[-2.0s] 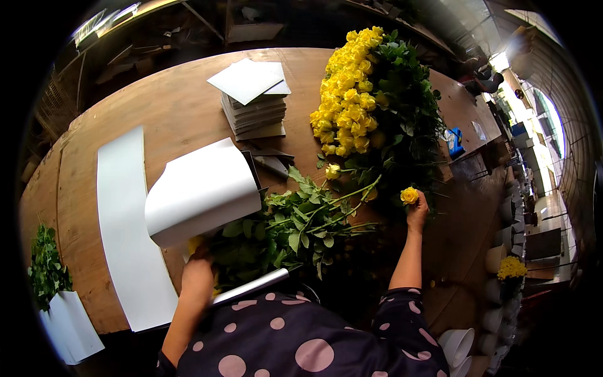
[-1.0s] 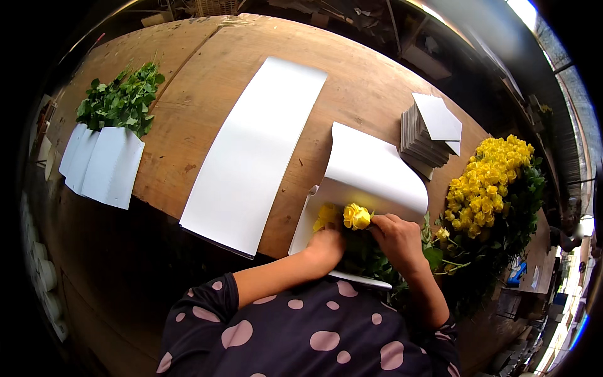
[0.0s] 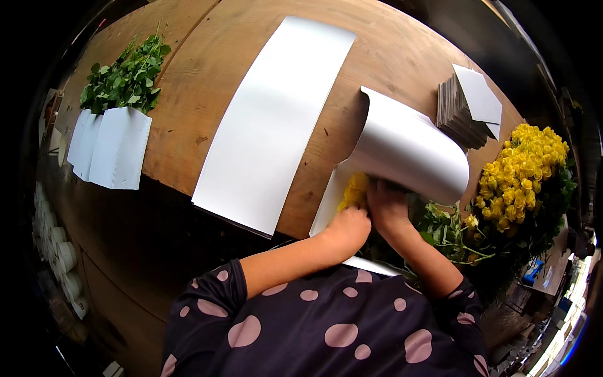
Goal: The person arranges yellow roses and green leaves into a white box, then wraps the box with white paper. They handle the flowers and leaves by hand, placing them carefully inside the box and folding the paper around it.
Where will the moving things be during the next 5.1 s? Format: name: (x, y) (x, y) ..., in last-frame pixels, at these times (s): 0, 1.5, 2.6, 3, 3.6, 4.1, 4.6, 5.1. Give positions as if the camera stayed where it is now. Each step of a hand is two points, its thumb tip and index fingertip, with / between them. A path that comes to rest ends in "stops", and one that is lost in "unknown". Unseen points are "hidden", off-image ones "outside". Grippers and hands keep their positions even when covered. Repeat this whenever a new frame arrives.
left hand: (356, 231)/(356, 225) (341, 168)/(338, 158) (335, 167)/(334, 161) (354, 198)/(360, 184) (354, 200)/(359, 196) (353, 212)/(359, 194) (353, 214)/(358, 194) (354, 214)/(363, 198)
right hand: (373, 195)/(374, 186) (370, 194)/(371, 185) (369, 195)/(370, 186) (367, 193)/(368, 185) (368, 221)/(370, 216) (367, 222)/(369, 219) (363, 237)/(366, 235) (362, 233)/(364, 230)

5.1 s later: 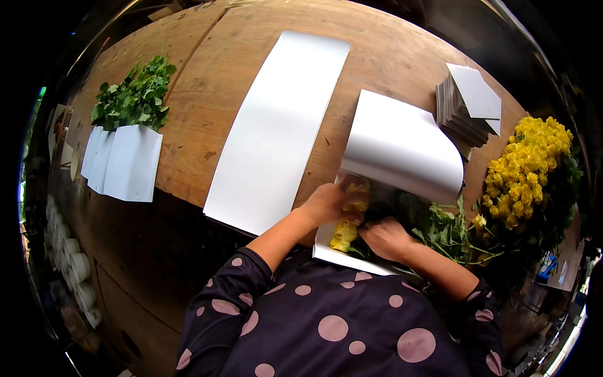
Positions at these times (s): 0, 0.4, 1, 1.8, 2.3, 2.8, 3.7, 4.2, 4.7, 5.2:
white corrugated wrapping sheet: (398, 157) (398, 157) (398, 157) (398, 157) (398, 157) (398, 157) (444, 175) (392, 206) (410, 197) (390, 234)
left hand: (358, 219)/(365, 202) (359, 222)/(368, 205) (350, 235)/(368, 205) (350, 237)/(368, 205) (346, 242)/(368, 205) (346, 246)/(368, 203) (351, 245)/(364, 206) (351, 225)/(354, 212) (360, 217)/(361, 211) (391, 276)/(364, 242)
right hand: (367, 238)/(369, 235) (367, 234)/(370, 232) (359, 246)/(366, 246) (358, 245)/(358, 242) (361, 247)/(359, 242) (364, 241)/(367, 239) (462, 191)/(438, 161) (362, 235)/(361, 194) (369, 214)/(362, 190) (357, 232)/(354, 195)

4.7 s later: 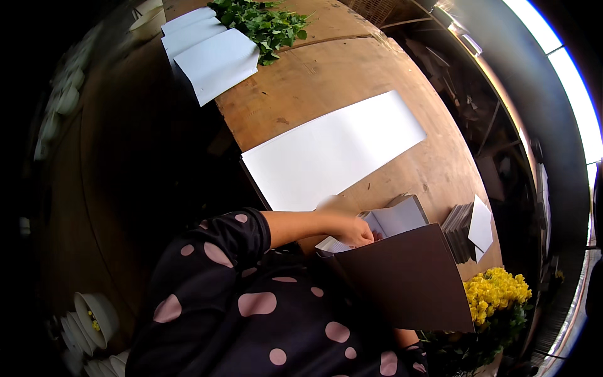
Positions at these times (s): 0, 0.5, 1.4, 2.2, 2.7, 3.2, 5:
white corrugated wrapping sheet: (396, 264) (368, 279) (358, 248) (367, 245) (360, 245) (372, 242) (372, 242)
long-stemmed yellow rose: hidden hidden hidden outside (475, 364) (347, 251) hidden
left hand: (365, 251)/(363, 248) (365, 305)/(350, 272) (322, 273)/(332, 274) (333, 273)/(334, 270) (326, 273)/(333, 272) (336, 279)/(339, 274) (331, 276)/(341, 276)
right hand: (355, 258)/(365, 237) (347, 262)/(362, 235) (437, 313)/(437, 311) outside outside/(471, 376) (344, 266)/(346, 264) (418, 374)/(420, 371)

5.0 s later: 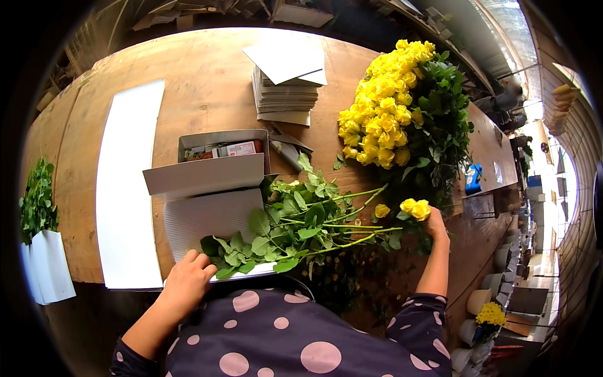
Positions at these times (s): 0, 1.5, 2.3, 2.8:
long-stemmed yellow rose: hidden (191, 261) (204, 260) (199, 261)
small bunch of yellow roses: (416, 208) (251, 212) (223, 229) (205, 220)
left hand: (206, 283)/(211, 273) (223, 274)/(224, 268) (231, 271)/(227, 265) (223, 273)/(218, 265)
right hand: (418, 215)/(417, 209) (262, 225)/(254, 185) (236, 239)/(241, 235) (217, 229)/(217, 218)

